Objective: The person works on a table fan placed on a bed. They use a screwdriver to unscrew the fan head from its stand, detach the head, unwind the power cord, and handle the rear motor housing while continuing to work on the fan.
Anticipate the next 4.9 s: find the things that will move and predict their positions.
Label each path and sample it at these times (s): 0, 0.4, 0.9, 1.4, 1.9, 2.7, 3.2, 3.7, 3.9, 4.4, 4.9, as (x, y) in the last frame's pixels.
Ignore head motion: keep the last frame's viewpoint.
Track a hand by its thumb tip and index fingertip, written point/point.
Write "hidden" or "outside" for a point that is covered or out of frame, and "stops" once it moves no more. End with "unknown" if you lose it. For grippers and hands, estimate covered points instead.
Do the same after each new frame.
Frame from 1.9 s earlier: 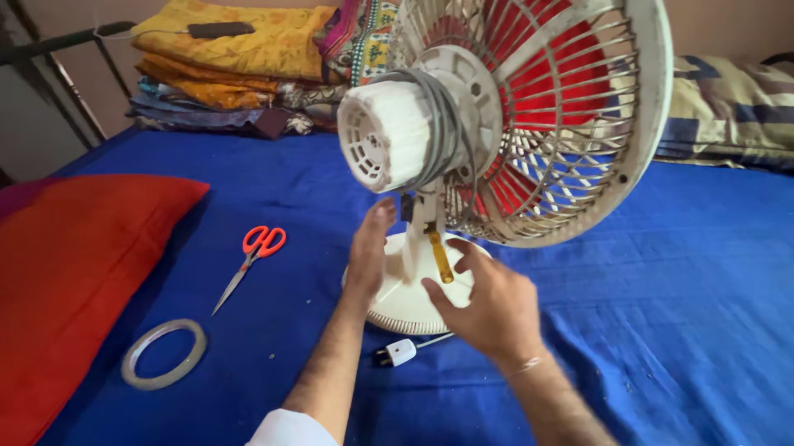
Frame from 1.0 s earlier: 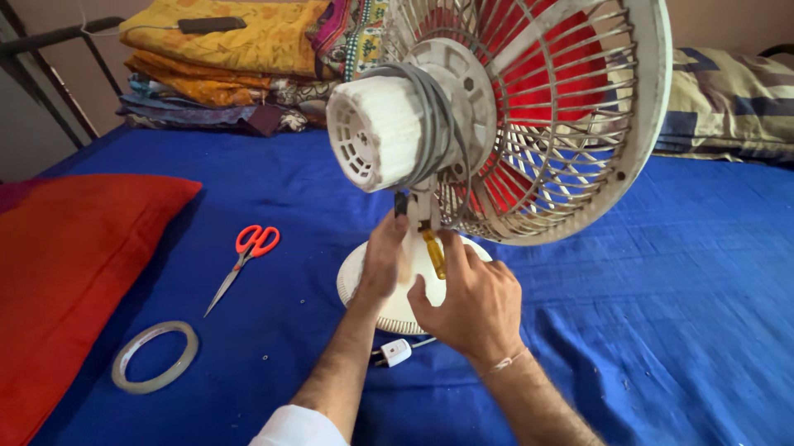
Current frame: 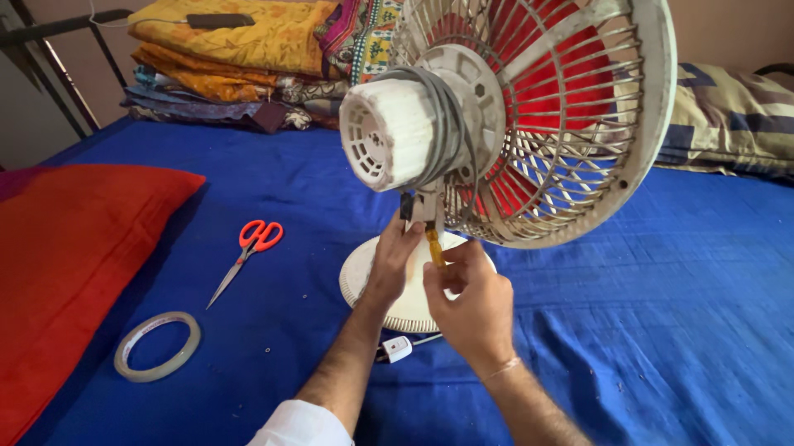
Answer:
left hand: (419, 225)/(430, 203) (419, 224)/(429, 200) (420, 225)/(429, 201) (417, 222)/(426, 198) (415, 220)/(425, 197) (410, 212)/(419, 197) (412, 210)/(419, 200) (411, 198)/(416, 204) stops
right hand: (429, 266)/(448, 260) (428, 267)/(438, 263) (421, 276)/(460, 235) (429, 261)/(450, 287) (438, 252)/(456, 260) (422, 263)/(432, 261) (431, 256)/(441, 258) (440, 269)/(448, 273) (441, 264)/(445, 271) (437, 264)/(434, 239) (428, 251)/(434, 241)

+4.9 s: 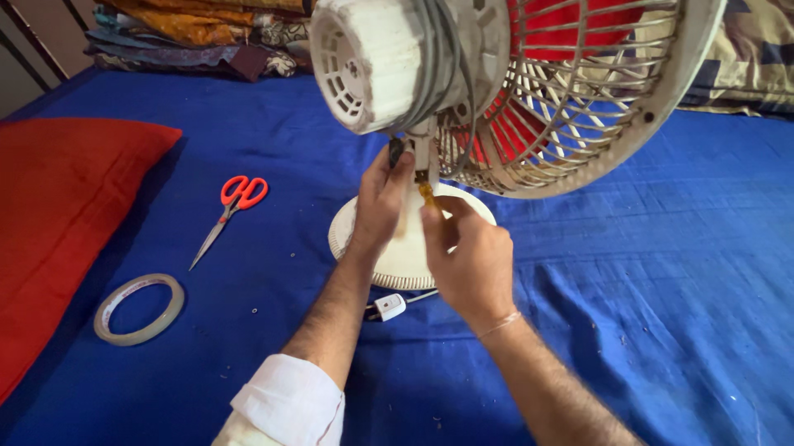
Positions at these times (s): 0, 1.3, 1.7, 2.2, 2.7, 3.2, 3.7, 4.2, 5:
right hand: (427, 213)/(434, 203) (415, 237)/(430, 208) (414, 229)/(430, 227) (414, 227)/(432, 217) (411, 225)/(423, 224) (411, 223)/(423, 225) (423, 213)/(431, 219) (414, 221)/(428, 219) (416, 211)/(436, 228)

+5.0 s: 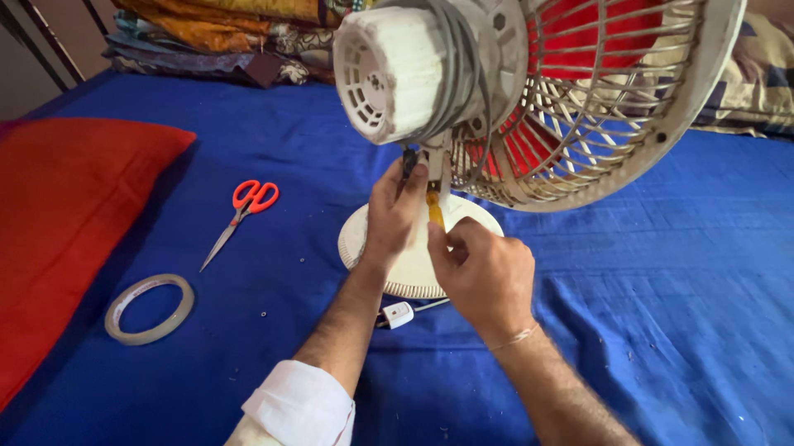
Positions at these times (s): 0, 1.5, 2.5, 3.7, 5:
right hand: (432, 226)/(451, 243) (425, 236)/(446, 244) (444, 216)/(445, 242) (431, 237)/(445, 238) (430, 236)/(448, 235)

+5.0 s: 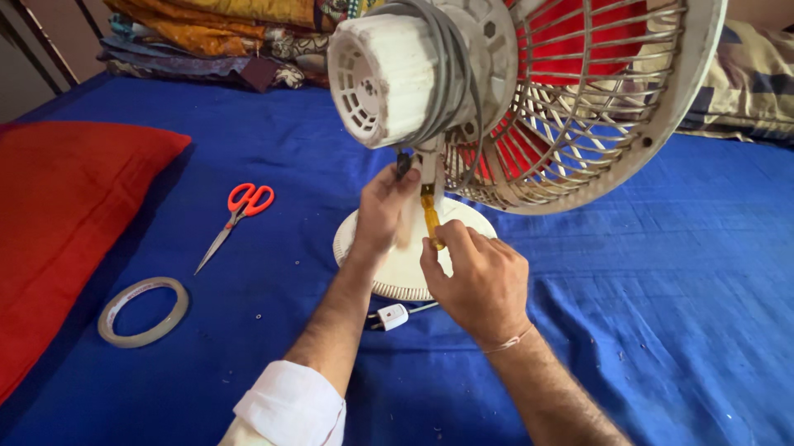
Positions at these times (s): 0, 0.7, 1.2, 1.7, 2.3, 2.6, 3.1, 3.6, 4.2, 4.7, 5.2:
right hand: (424, 239)/(441, 238) (431, 240)/(443, 233) (422, 244)/(453, 217) (435, 223)/(454, 248) (434, 228)/(445, 232) (428, 240)/(455, 218) (431, 239)/(442, 237) (419, 242)/(453, 217) (438, 224)/(455, 242) (437, 238)/(453, 235) (430, 245)/(447, 231)

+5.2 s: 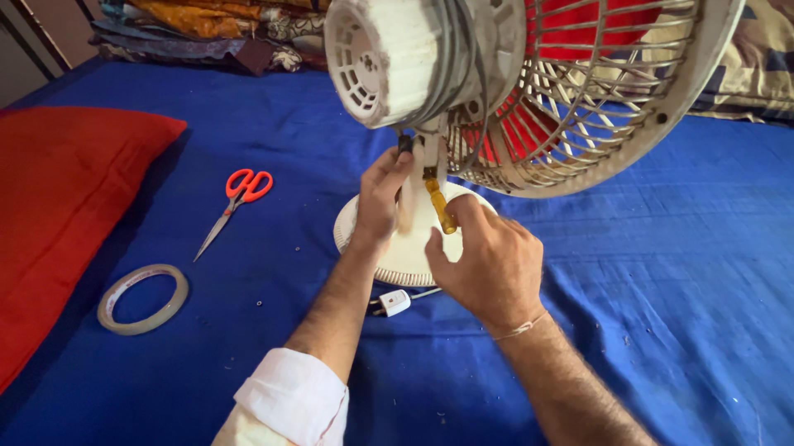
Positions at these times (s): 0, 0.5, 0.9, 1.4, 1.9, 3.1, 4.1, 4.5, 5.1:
right hand: (434, 230)/(451, 215) (423, 229)/(458, 202) (436, 211)/(458, 239) (429, 220)/(458, 236) (429, 223)/(454, 223) (421, 227)/(455, 217) (432, 221)/(450, 217) (428, 221)/(454, 224) (426, 231)/(457, 211)

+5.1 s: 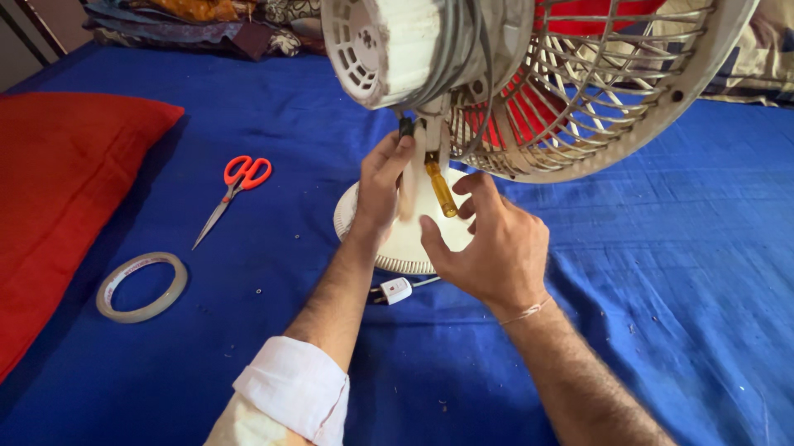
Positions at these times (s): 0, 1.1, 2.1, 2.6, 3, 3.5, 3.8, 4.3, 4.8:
right hand: (428, 218)/(461, 198) (447, 188)/(457, 222) (425, 210)/(458, 192) (433, 208)/(453, 207) (454, 181)/(438, 221) (446, 184)/(435, 227) (431, 216)/(459, 198) (429, 208)/(451, 208) (442, 191)/(457, 214)

